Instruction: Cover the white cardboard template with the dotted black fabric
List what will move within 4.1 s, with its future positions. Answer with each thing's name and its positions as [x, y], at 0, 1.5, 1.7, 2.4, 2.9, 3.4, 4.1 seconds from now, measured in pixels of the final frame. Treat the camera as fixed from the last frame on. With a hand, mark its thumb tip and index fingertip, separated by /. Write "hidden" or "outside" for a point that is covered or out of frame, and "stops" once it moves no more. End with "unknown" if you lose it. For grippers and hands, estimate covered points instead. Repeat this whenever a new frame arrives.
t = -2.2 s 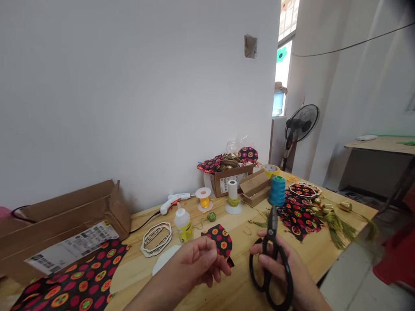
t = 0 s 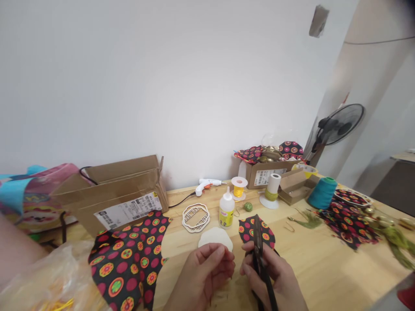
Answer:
black scissors: [261, 262] [260, 265] [256, 265] [255, 261] [255, 262] [255, 263] [254, 268]
long red string: [233, 266] [234, 264] [234, 272] [235, 270] [235, 274] stops
left hand: [225, 245]/[231, 255] [228, 250]/[229, 254] [235, 257]/[235, 261] [238, 263]/[234, 277] [238, 265]/[237, 277] [240, 267]/[240, 276] [239, 270]/[238, 280]
right hand: [243, 264]/[242, 249] [241, 264]/[244, 247] [240, 261]/[239, 242] [237, 263]/[239, 242] [234, 271]/[236, 245] [236, 269]/[235, 243] [236, 276]/[235, 245]

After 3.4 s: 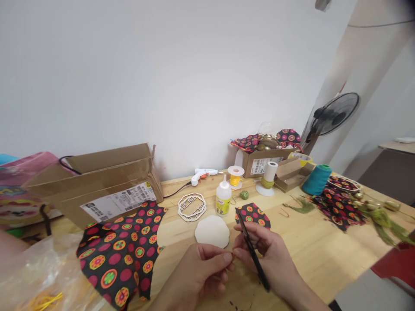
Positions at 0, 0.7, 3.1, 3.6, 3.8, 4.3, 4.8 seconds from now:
black scissors: [252, 249] [250, 253] hidden hidden hidden [283, 260] [295, 229]
long red string: [233, 261] [232, 261] [239, 267] [239, 268] [233, 275] stops
small red string loop: hidden hidden hidden hidden [226, 259] [216, 241] [213, 239]
left hand: [237, 253]/[236, 261] [236, 255]/[234, 265] [232, 259]/[229, 270] [232, 259]/[228, 271] [232, 257]/[228, 268] [220, 241]/[219, 251] [214, 236]/[214, 244]

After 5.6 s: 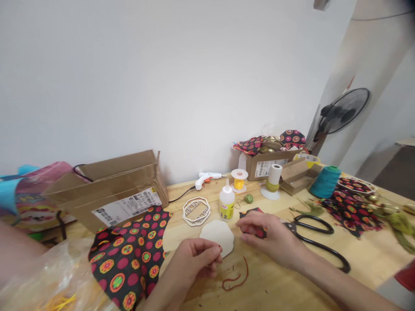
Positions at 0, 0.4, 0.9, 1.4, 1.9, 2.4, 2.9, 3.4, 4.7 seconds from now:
small red string loop: [220, 248] [222, 251] [222, 249] [219, 241] [222, 254] [223, 256] hidden hidden hidden
glue bottle with yellow label: [227, 202] [227, 202] [227, 202] [227, 202] [222, 199] [232, 187] [222, 184] [222, 194] [218, 202]
left hand: [222, 247]/[222, 255] [225, 250]/[224, 262] [225, 253]/[227, 256] [222, 240]/[225, 249] [218, 254]/[225, 260] [219, 257]/[226, 262] [215, 256]/[223, 256] [218, 264]/[227, 267] [219, 263]/[227, 269]
right hand: [240, 235]/[234, 229] [224, 251]/[218, 255] [226, 243]/[224, 254] [222, 238]/[222, 251] [220, 209]/[219, 196] [233, 191]/[235, 176] [229, 182]/[232, 175] [222, 191]/[221, 188] [208, 214]/[217, 202]

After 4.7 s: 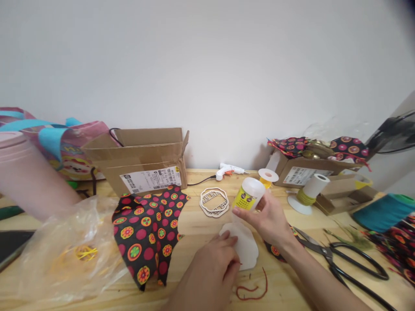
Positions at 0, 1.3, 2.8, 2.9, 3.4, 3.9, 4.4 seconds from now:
small red string loop: hidden hidden hidden hidden hidden [230, 232] [232, 223]
glue bottle with yellow label: [247, 199] [248, 199] [248, 197] [248, 197] [250, 197] [271, 186] [273, 186]
left hand: [236, 264]/[244, 274] [238, 259]/[244, 270] [237, 259]/[242, 268] [237, 259]/[243, 267] [237, 259]/[241, 267] [231, 234]/[228, 240] [232, 222]/[234, 227]
right hand: [233, 208]/[244, 199] [235, 211]/[241, 195] [234, 209]/[243, 195] [234, 209]/[244, 197] [239, 210]/[245, 194] [267, 182]/[268, 181] [268, 181]/[271, 180]

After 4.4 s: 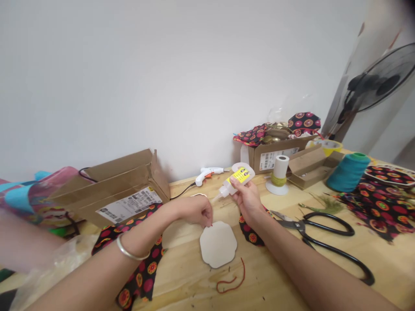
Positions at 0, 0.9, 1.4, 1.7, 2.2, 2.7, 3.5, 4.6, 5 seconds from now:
small red string loop: [210, 225] [206, 219] [204, 198] [207, 203] [209, 220] [213, 223] stops
glue bottle with yellow label: [237, 181] [224, 193] [209, 188] [212, 190] stops
left hand: [209, 225]/[212, 229] [203, 222]/[204, 225] [207, 200]/[207, 205] [209, 204]/[209, 209] [208, 221]/[207, 226] [210, 225]/[208, 232] [210, 224]/[210, 230] [210, 220]/[210, 225] [211, 224]/[209, 226]
right hand: [231, 178]/[236, 175] [228, 180]/[218, 192] [216, 167]/[204, 187] [222, 176]/[214, 189] [220, 212]/[220, 216] [218, 225]/[215, 228] [218, 225]/[214, 229] [223, 226]/[226, 232] [228, 237]/[228, 243]

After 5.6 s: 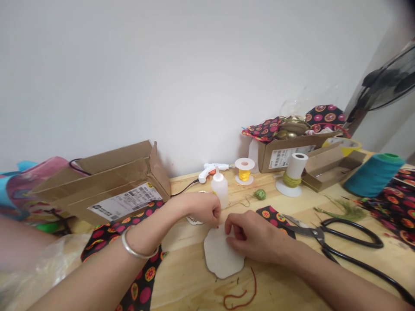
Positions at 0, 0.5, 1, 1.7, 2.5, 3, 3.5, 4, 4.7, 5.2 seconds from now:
long red string: [246, 302] [246, 302] [246, 302] [246, 302] [246, 302] [246, 302] [246, 302] [246, 302] [249, 297] [226, 293]
left hand: [214, 224]/[211, 227] [219, 226]/[214, 229] [219, 223]/[217, 226] [217, 258]/[218, 229] [213, 263]/[218, 228] [216, 262]/[221, 227] [214, 279]/[215, 246] [207, 268]/[210, 247] [228, 302]/[232, 298] [208, 267]/[215, 273]
right hand: [235, 239]/[229, 238] [237, 239]/[222, 231] [237, 240]/[222, 232] [235, 239]/[220, 227] [236, 241]/[219, 226] [235, 241]/[219, 227] [226, 242]/[223, 240] [233, 204]/[233, 211] [254, 272]/[246, 267] [261, 278]/[259, 289]

